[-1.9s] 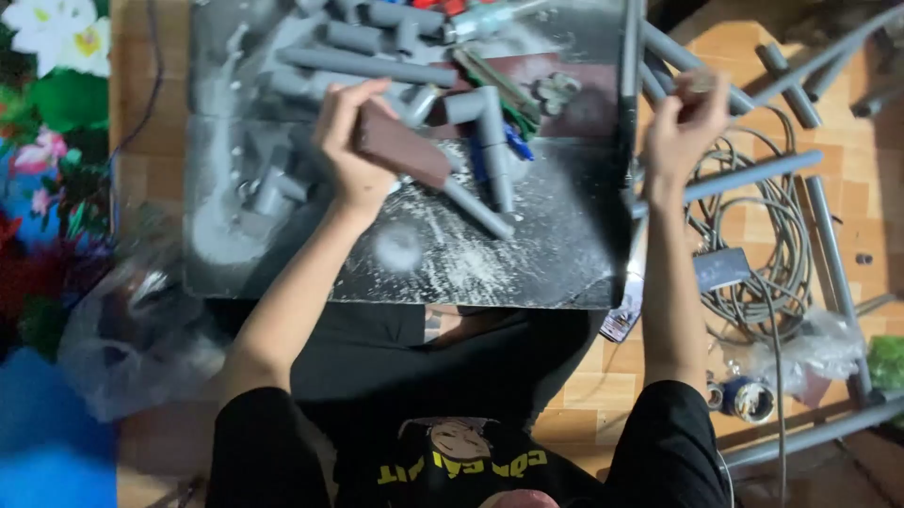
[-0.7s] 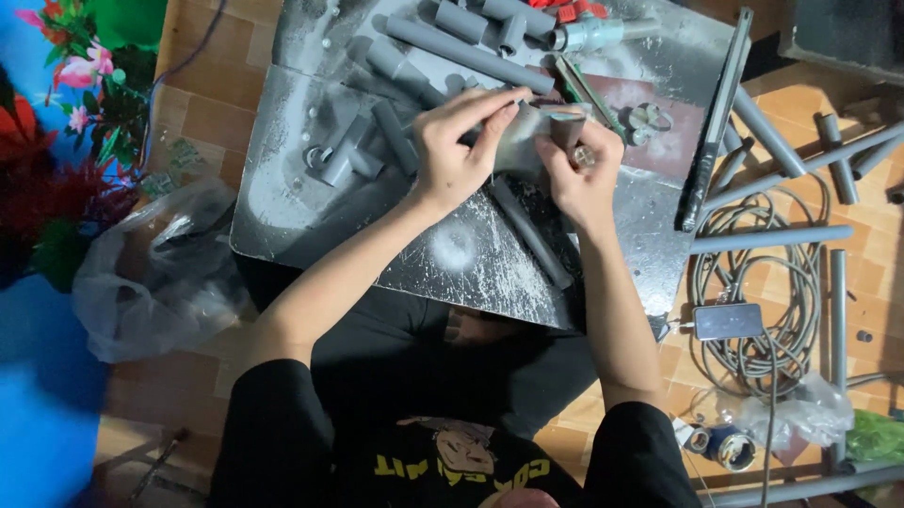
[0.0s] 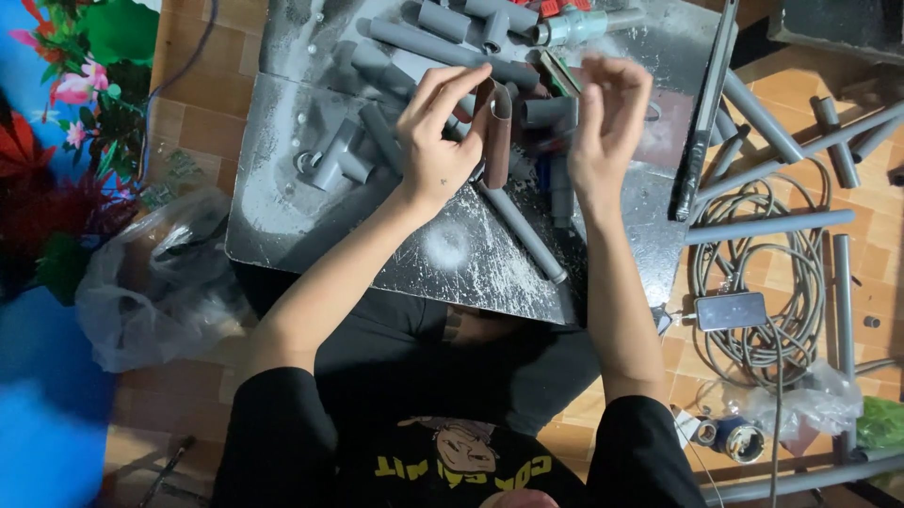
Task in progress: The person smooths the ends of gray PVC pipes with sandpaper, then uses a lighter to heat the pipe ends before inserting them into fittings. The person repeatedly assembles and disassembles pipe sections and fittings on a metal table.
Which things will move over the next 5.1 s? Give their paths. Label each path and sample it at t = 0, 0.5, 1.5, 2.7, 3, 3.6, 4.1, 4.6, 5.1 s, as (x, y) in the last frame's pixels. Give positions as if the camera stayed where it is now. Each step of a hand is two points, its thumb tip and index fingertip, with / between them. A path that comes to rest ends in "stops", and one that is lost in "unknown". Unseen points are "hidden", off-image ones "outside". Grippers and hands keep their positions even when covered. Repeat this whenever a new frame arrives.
brown sandpaper sheet: (496, 133) (513, 135) (501, 141) (515, 105) (525, 119) (538, 122) (534, 109) (545, 108) (536, 93)
left hand: (489, 103)/(488, 68) (508, 120)/(509, 107) (488, 103)/(496, 90) (478, 75)/(485, 59) (503, 111)/(508, 68) (506, 135)/(502, 123) (504, 106)/(499, 66) (508, 117)/(505, 67) (505, 108)/(498, 65)
right hand: (585, 86)/(600, 60) (512, 142)/(522, 93) (541, 123)/(545, 102) (557, 114)/(556, 100) (562, 108)/(573, 100) (576, 118)/(563, 108) (544, 136)/(567, 100) (551, 120)/(574, 86) (531, 121)/(561, 74)

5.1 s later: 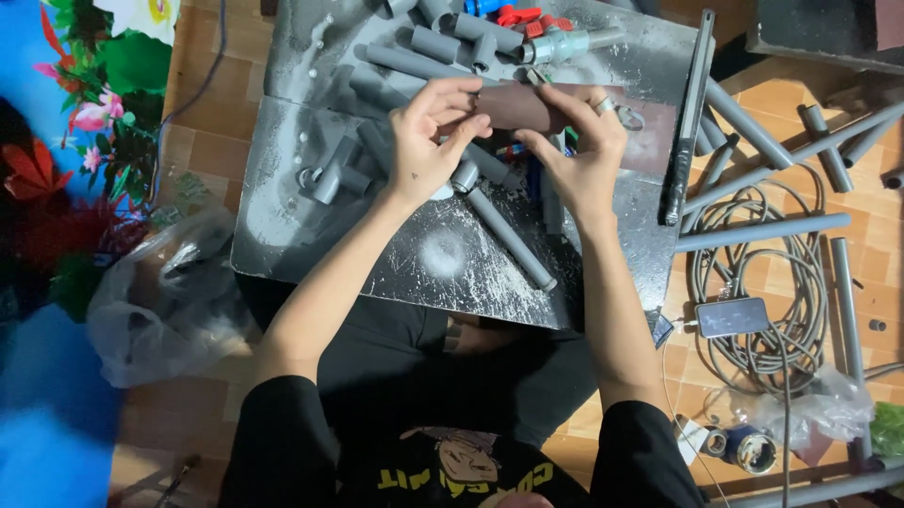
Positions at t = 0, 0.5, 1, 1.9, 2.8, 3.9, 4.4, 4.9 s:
left hand: (489, 123)/(480, 84) (485, 119)/(479, 95) (499, 140)/(497, 113) (481, 128)/(505, 103) (488, 121)/(497, 118) (501, 140)/(493, 123) (504, 135)/(502, 120) (500, 139)/(495, 123)
right hand: (515, 134)/(540, 90) (498, 146)/(527, 110) (522, 144)/(546, 84) (523, 140)/(513, 117) (512, 130)/(517, 118) (534, 131)/(551, 116) (519, 146)/(537, 107) (530, 131)/(553, 92)

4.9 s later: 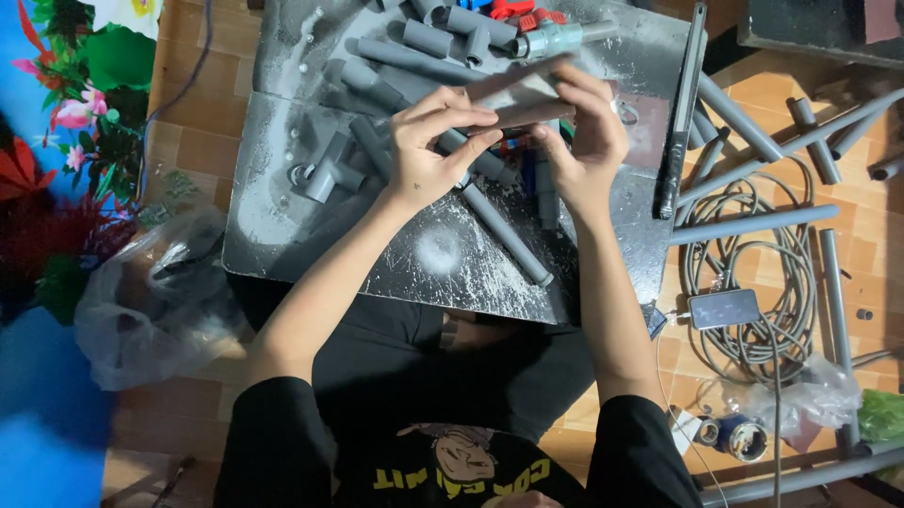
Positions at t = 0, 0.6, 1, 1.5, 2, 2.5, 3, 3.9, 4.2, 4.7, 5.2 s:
brown sandpaper sheet: (520, 97) (499, 120) (500, 131) (522, 118) (533, 108) (603, 90) (593, 91) (532, 104) (526, 136) (525, 130) (516, 147)
gray PVC elbow fitting: hidden hidden hidden hidden (477, 116) (478, 112) (479, 105) (492, 160) (471, 115) (468, 117) (472, 134)
left hand: (500, 135)/(495, 118) (485, 118)/(454, 98) (487, 123)/(488, 107) (493, 117)/(488, 106) (488, 114)/(483, 83) (477, 125)/(479, 99) (487, 120)/(487, 72) (508, 175)/(501, 142) (482, 126)/(477, 90) (481, 123)/(473, 100) (485, 136)/(478, 133)
right hand: (529, 127)/(553, 88) (532, 121)/(565, 97) (523, 131)/(523, 122) (518, 130)/(530, 103) (542, 120)/(544, 98) (578, 102)/(624, 84) (569, 102)/(606, 80) (534, 126)/(541, 96) (519, 145)/(554, 114) (520, 134)/(524, 115) (507, 137)/(513, 91)

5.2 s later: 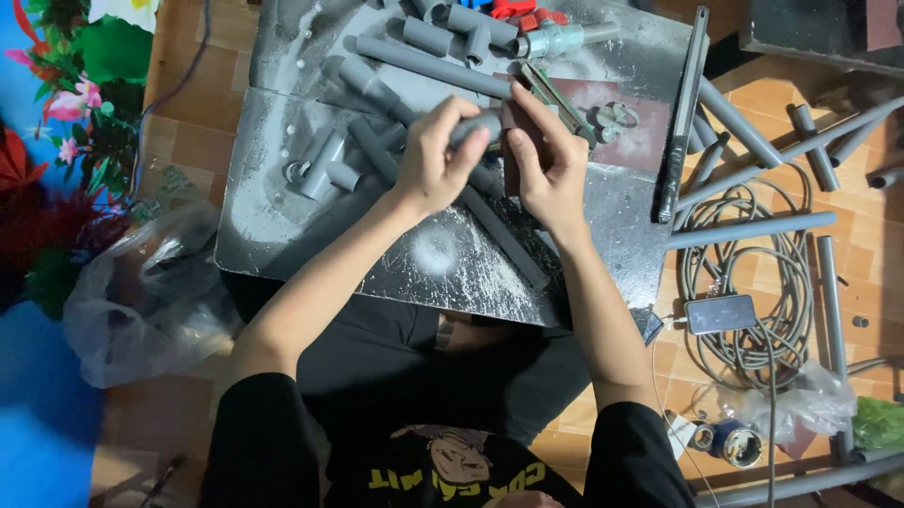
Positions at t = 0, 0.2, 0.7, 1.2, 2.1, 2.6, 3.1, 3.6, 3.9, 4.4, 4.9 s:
brown sandpaper sheet: (520, 144) (525, 147) (553, 120) (533, 145) (606, 89) stops
gray PVC pipe with flared end: (500, 236) (500, 236) (500, 236) (500, 236) (500, 236) (500, 236) (529, 235) (487, 86) (493, 94) (515, 103) (515, 107)
gray PVC elbow fitting: (475, 130) (476, 129) (495, 153) (491, 157) (479, 101) (452, 105) (452, 105) hidden hidden hidden hidden
red and blue lighter: (521, 141) (521, 141) (521, 141) (521, 141) (521, 141) (519, 141) (566, 86) (559, 97) (554, 119) (558, 135) (553, 134)
left hand: (488, 132)/(481, 129) (487, 128)/(479, 130) (506, 160)/(510, 137) (508, 166)/(500, 152) (489, 113)/(485, 83) (521, 203)/(503, 195) (535, 247)/(515, 221) (485, 96)/(473, 73) (484, 103)/(477, 80) (499, 109)/(498, 77) (501, 117)/(497, 90)
right hand: (510, 134)/(518, 87) (517, 136)/(508, 104) (555, 109)/(554, 69) (534, 140)/(531, 97) (585, 84)/(612, 43) (516, 148)/(517, 124) (561, 92)/(570, 84) (572, 96)/(538, 99) (577, 101)/(544, 143) (574, 111)/(559, 149) (570, 108)/(551, 149)

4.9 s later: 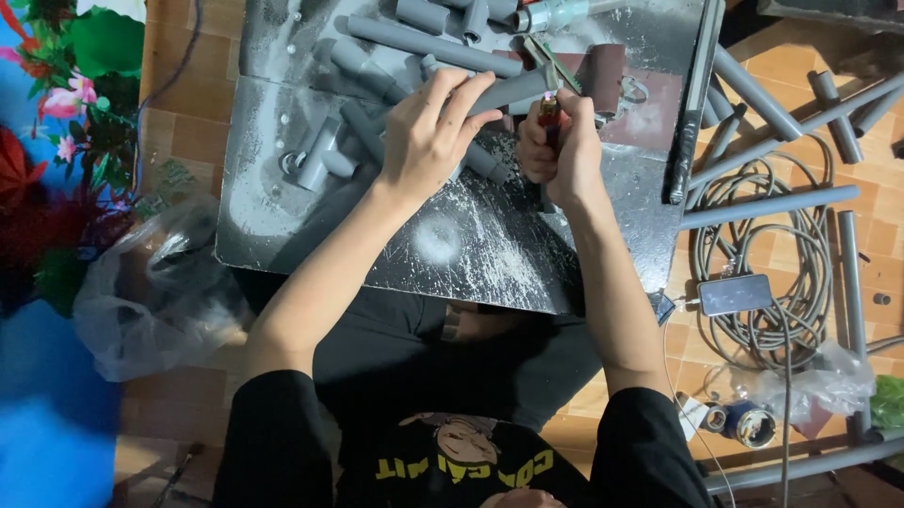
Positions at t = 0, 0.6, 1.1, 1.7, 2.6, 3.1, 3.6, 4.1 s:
left hand: (495, 103)/(490, 74) (492, 98)/(488, 73) (490, 97)/(486, 69) (493, 100)/(490, 73) (493, 103)/(497, 75) (485, 101)/(505, 73) (495, 106)/(510, 76) (497, 106)/(514, 78)
right hand: (567, 90)/(549, 135) (581, 84)/(550, 131) (565, 92)/(530, 140) (573, 89)/(555, 134) (566, 92)/(545, 137) (577, 88)/(558, 134) (578, 92)/(563, 133) (572, 91)/(554, 130)

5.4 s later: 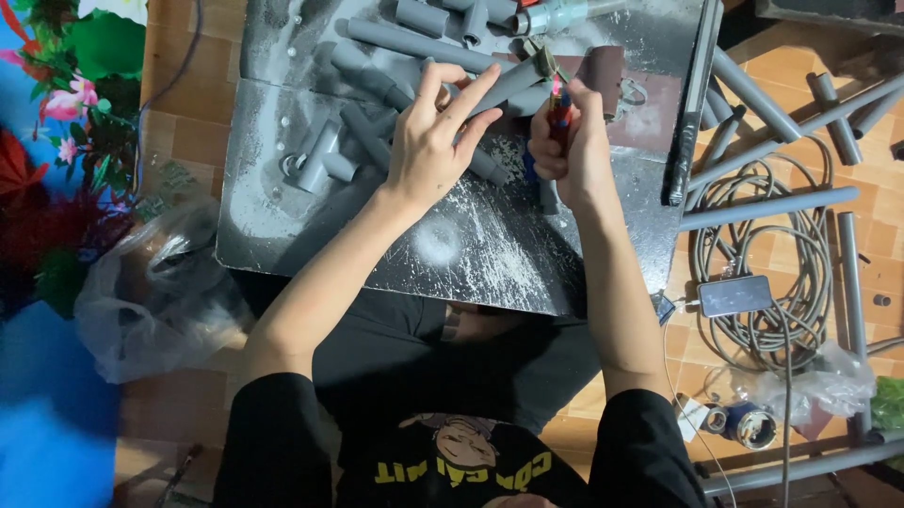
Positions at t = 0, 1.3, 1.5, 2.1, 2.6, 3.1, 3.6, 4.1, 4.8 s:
left hand: (494, 106)/(499, 66) (493, 101)/(498, 68) (492, 103)/(500, 72) (495, 106)/(504, 75) (493, 106)/(504, 76) (482, 96)/(487, 66) (500, 111)/(501, 84) (499, 110)/(502, 85) (491, 103)/(491, 76)
right hand: (579, 81)/(552, 135) (578, 90)/(549, 134) (573, 92)/(551, 134) (571, 94)/(555, 134) (577, 93)/(556, 125) (589, 96)/(550, 123) (572, 93)/(558, 135) (576, 89)/(557, 131) (619, 73)/(567, 125)

